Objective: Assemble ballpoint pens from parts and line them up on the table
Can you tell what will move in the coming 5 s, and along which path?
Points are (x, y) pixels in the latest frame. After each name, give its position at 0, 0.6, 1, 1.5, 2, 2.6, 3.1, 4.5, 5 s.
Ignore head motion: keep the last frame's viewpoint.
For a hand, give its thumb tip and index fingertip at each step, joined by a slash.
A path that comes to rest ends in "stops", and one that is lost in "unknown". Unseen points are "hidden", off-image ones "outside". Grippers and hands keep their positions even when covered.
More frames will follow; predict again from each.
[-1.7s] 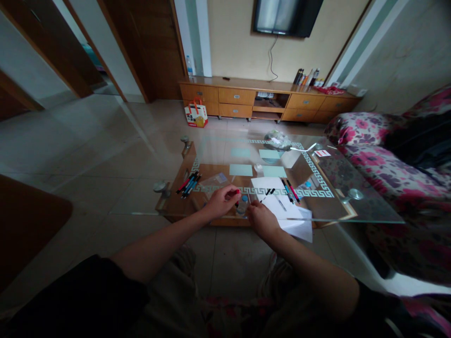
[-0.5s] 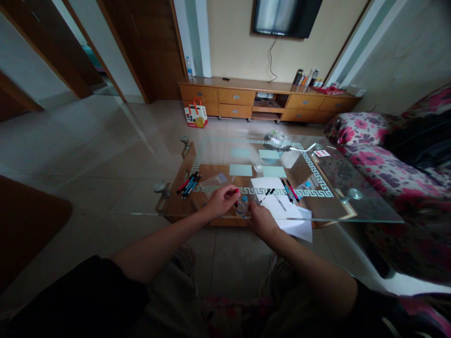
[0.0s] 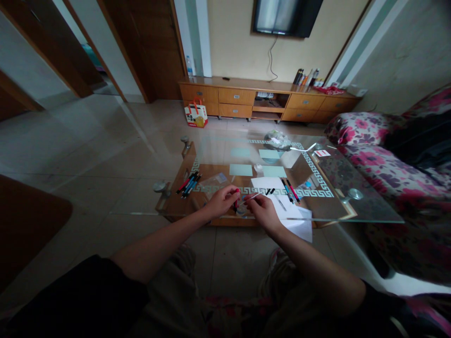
red pen barrel: (236, 195) (241, 203) (241, 206) (243, 206) (244, 206) (243, 206) (238, 201) stops
thin ink refill: (252, 197) (258, 192) (253, 194) (250, 194) (249, 193) (247, 195) (267, 194) hidden hidden
left hand: (241, 194)/(240, 196) (246, 206)/(246, 204) (247, 209)/(244, 212) (249, 209)/(246, 213) (248, 212)/(249, 213) (249, 216)/(252, 213) (247, 208)/(243, 208) stops
right hand: (249, 198)/(245, 200) (257, 190)/(257, 188) (253, 192)/(249, 193) (251, 193)/(250, 196) (249, 195)/(249, 198) (247, 198)/(244, 201) (267, 184)/(267, 181) (266, 198)/(264, 196) (267, 195)/(265, 194)

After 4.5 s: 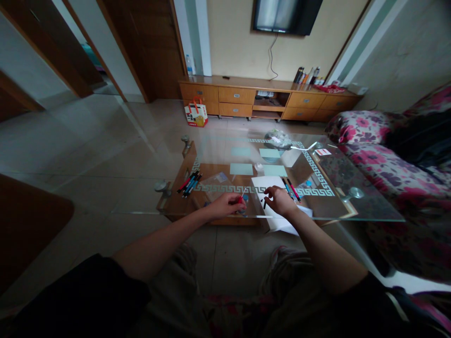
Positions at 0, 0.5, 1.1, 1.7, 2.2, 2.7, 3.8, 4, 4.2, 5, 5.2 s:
black pen grip section: (265, 205) (265, 205) (265, 205) (265, 205) (265, 205) (265, 205) (265, 205) (265, 205) (265, 205) (265, 202) (265, 195)
right hand: (266, 197)/(265, 195) (268, 194)/(265, 193) (262, 185)/(261, 185) (259, 188)/(258, 188) (256, 192)/(255, 190) (254, 194)/(254, 195) (266, 191)/(264, 191) (271, 188)/(270, 192) (274, 188)/(270, 188) (265, 208)/(266, 199) (263, 202)/(265, 192)

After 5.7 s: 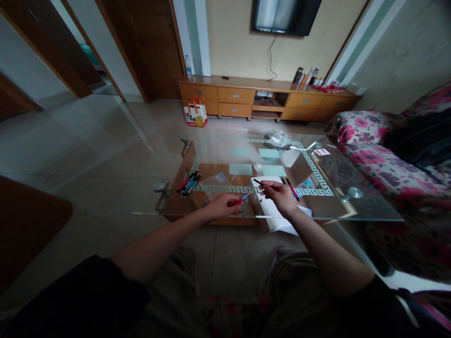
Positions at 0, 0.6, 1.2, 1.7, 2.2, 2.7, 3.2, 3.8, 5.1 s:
black pen grip section: (257, 181) (256, 186) (254, 189) (254, 189) (254, 189) (255, 190) (254, 190) (249, 195) (249, 200)
left hand: (243, 209)/(242, 208) (238, 200)/(237, 204) (239, 201)/(239, 203) (238, 201)/(239, 202) (238, 201)/(240, 202) (239, 201)/(240, 202) (238, 201)/(240, 202) (240, 204)/(243, 199) (241, 204)/(242, 203)
right hand: (263, 185)/(262, 183) (263, 185)/(262, 183) (261, 188)/(258, 185) (261, 188)/(259, 186) (261, 188)/(259, 186) (262, 188)/(259, 186) (261, 188)/(258, 186) (255, 194)/(254, 192) (253, 197)/(253, 203)

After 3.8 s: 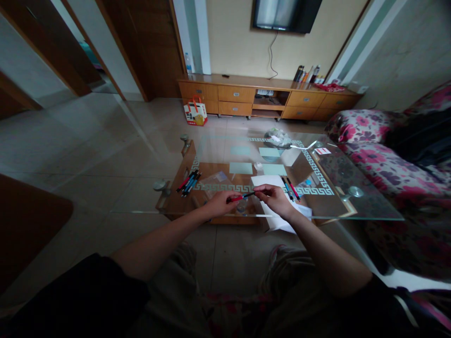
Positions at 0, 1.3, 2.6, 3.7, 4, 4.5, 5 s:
right hand: (255, 193)/(254, 191) (253, 196)/(253, 203) (251, 199)/(253, 201) (250, 202)/(250, 206) (253, 206)/(251, 193) (273, 194)/(270, 184) (274, 190)/(272, 187)

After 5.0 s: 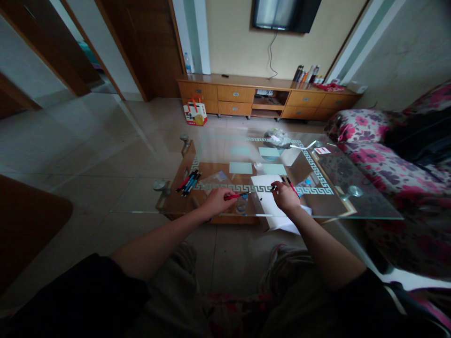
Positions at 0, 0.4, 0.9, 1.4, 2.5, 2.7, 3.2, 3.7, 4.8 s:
black pen sleeve: (273, 188) (261, 186) (254, 188) (253, 189) (253, 191) (253, 191) (252, 194) (251, 198) hidden
right hand: (274, 190)/(272, 186) (266, 187)/(264, 185) (260, 188)/(257, 186) (259, 190)/(256, 187) (258, 190)/(255, 189) (258, 190)/(255, 189) (254, 197)/(253, 193) (252, 201)/(249, 198) (250, 202)/(250, 207)

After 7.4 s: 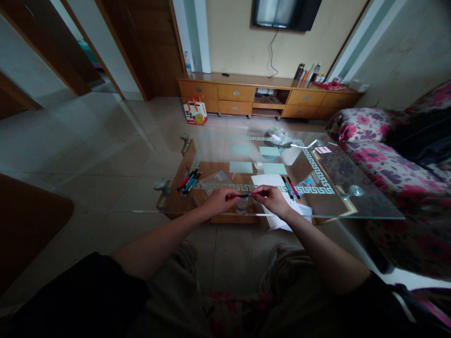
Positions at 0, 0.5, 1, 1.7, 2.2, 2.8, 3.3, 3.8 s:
right hand: (253, 195)/(252, 194) (251, 199)/(251, 195) (251, 197)/(250, 198) (252, 196)/(251, 201) (252, 196)/(253, 205) (251, 196)/(255, 205) (251, 195)/(255, 206) (258, 187)/(257, 196)

